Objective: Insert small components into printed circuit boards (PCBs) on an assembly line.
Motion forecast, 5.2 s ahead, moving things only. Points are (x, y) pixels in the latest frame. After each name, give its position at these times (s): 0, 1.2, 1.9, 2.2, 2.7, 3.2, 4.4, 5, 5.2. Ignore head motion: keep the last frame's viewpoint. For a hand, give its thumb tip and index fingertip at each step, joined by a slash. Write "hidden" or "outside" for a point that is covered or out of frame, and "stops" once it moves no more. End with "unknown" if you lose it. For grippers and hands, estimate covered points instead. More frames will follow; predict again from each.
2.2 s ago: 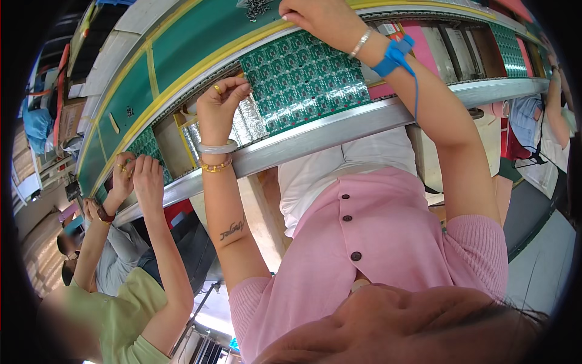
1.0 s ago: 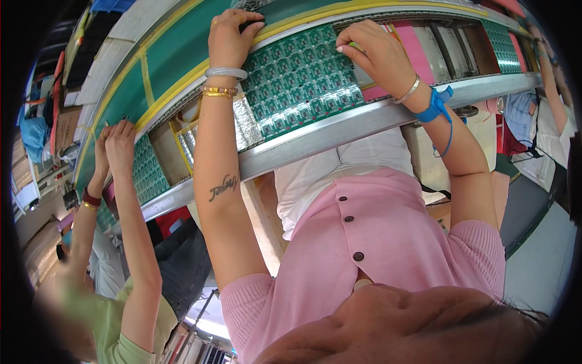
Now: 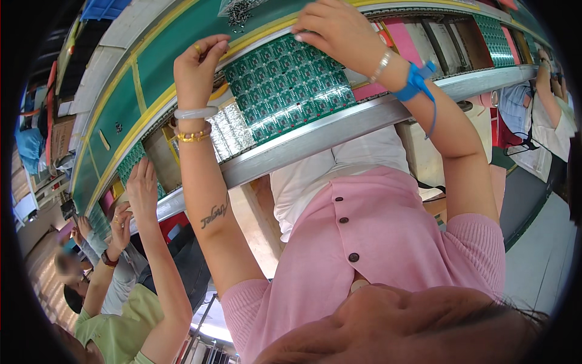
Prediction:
left hand: (223, 44)/(226, 37) (227, 31)/(226, 29) (219, 52)/(222, 48) (213, 72)/(214, 66) (242, 88)/(241, 83) (251, 88)/(249, 83) (229, 35)/(225, 33) (236, 56)/(237, 51) (241, 61)/(241, 55)
right hand: (305, 36)/(304, 30) (272, 26)/(262, 21) (316, 38)/(314, 32) (290, 50)/(287, 43) (263, 53)/(263, 49) (278, 41)/(273, 36) (316, 52)/(318, 46) (323, 57)/(323, 54) (319, 59)/(315, 55)

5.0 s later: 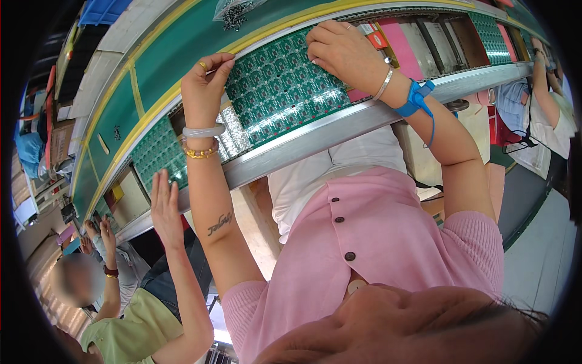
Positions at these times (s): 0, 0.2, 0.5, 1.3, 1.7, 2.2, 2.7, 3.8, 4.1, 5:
left hand: (231, 61)/(231, 57) (235, 66)/(236, 61) (237, 70)/(237, 64) (255, 83)/(252, 79) (255, 86)/(251, 82) (259, 89)/(254, 82) (230, 30)/(224, 26) (221, 53)/(224, 46) (225, 54)/(226, 48) (236, 56)/(238, 52)
right hand: (316, 60)/(316, 57) (312, 62)/(308, 58) (266, 28)/(267, 23) (291, 43)/(288, 36) (291, 38)/(288, 33) (289, 42)/(290, 36) (289, 61)/(288, 55) (298, 61)/(299, 58) (299, 62)/(300, 59) (300, 67)/(301, 64)

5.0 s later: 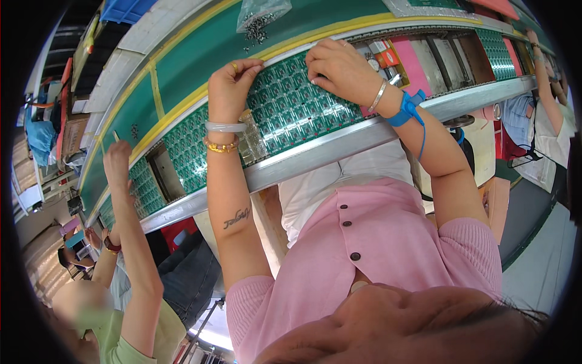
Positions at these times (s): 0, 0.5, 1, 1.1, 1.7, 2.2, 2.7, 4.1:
left hand: (257, 67)/(258, 63) (261, 73)/(261, 70) (276, 88)/(272, 83) (275, 90)/(272, 85) (286, 98)/(284, 92) (288, 99)/(285, 91) (233, 83)/(224, 88) (253, 86)/(243, 101)
right hand: (318, 81)/(318, 78) (326, 53)/(324, 46) (287, 40)/(284, 33) (275, 42)/(274, 36) (275, 29)/(273, 29) (277, 40)/(279, 36) (307, 84)/(307, 79) (314, 97)/(317, 89)

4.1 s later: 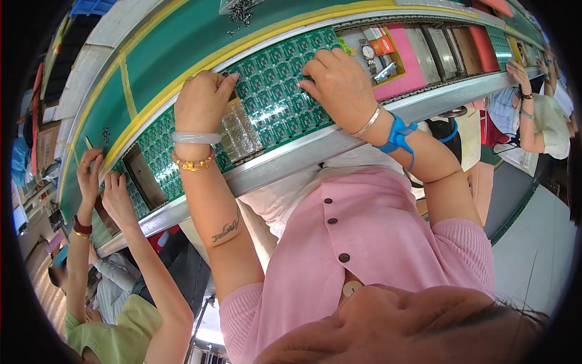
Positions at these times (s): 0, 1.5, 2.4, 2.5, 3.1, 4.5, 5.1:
green circuit board panel: (171, 152) (171, 152) (171, 152) (171, 152) (171, 152) (233, 115) (311, 86)
left hand: (240, 74)/(228, 91) (242, 75)/(229, 92) (247, 75)/(229, 85) (250, 76)/(233, 85) (242, 75)/(228, 89) (206, 159)/(199, 157) (234, 37)/(226, 36)
right hand: (308, 85)/(312, 77) (317, 76)/(311, 72) (314, 63)/(314, 60) (317, 64)/(318, 61) (315, 87)/(301, 79) (395, 80)/(390, 63) (245, 25)/(242, 23)

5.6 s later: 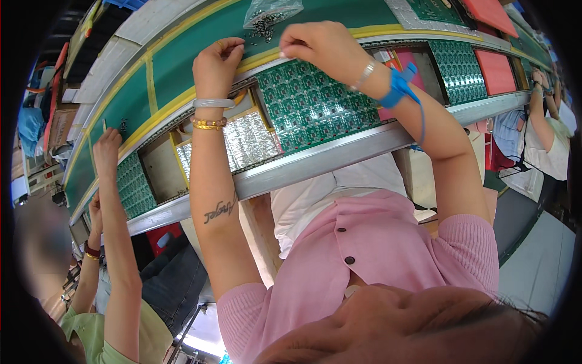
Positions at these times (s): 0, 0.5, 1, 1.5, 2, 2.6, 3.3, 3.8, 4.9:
left hand: (243, 46)/(241, 42) (244, 43)/(245, 40) (250, 48)/(249, 42) (254, 51)/(253, 46) (263, 112)/(261, 108) unknown
right hand: (287, 53)/(292, 47) (338, 92)/(343, 87) (367, 88)/(373, 85) (366, 91)/(370, 84) (271, 37)/(277, 34) (291, 23)/(293, 21) (310, 29)/(309, 27) (363, 89)/(364, 84) (287, 33)/(290, 31)

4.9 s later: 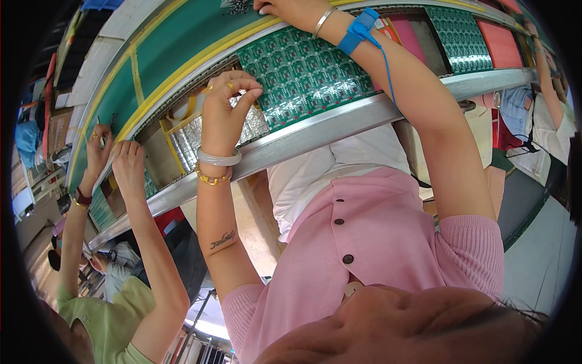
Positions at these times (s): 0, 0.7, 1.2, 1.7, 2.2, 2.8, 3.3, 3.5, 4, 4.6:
left hand: (260, 94)/(258, 88) (269, 89)/(266, 83) (233, 44)/(228, 39) (218, 16)/(215, 15) (233, 18)/(231, 14) (280, 81)/(279, 76) unknown
right hand: (264, 9)/(267, 7) outside (297, 37)/(293, 28) (330, 65)/(333, 60) (332, 67)/(332, 61) (269, 6)/(272, 2) (272, 2)/outside (272, 3)/(272, 1) (285, 15)/(287, 14) (319, 70)/(321, 65)

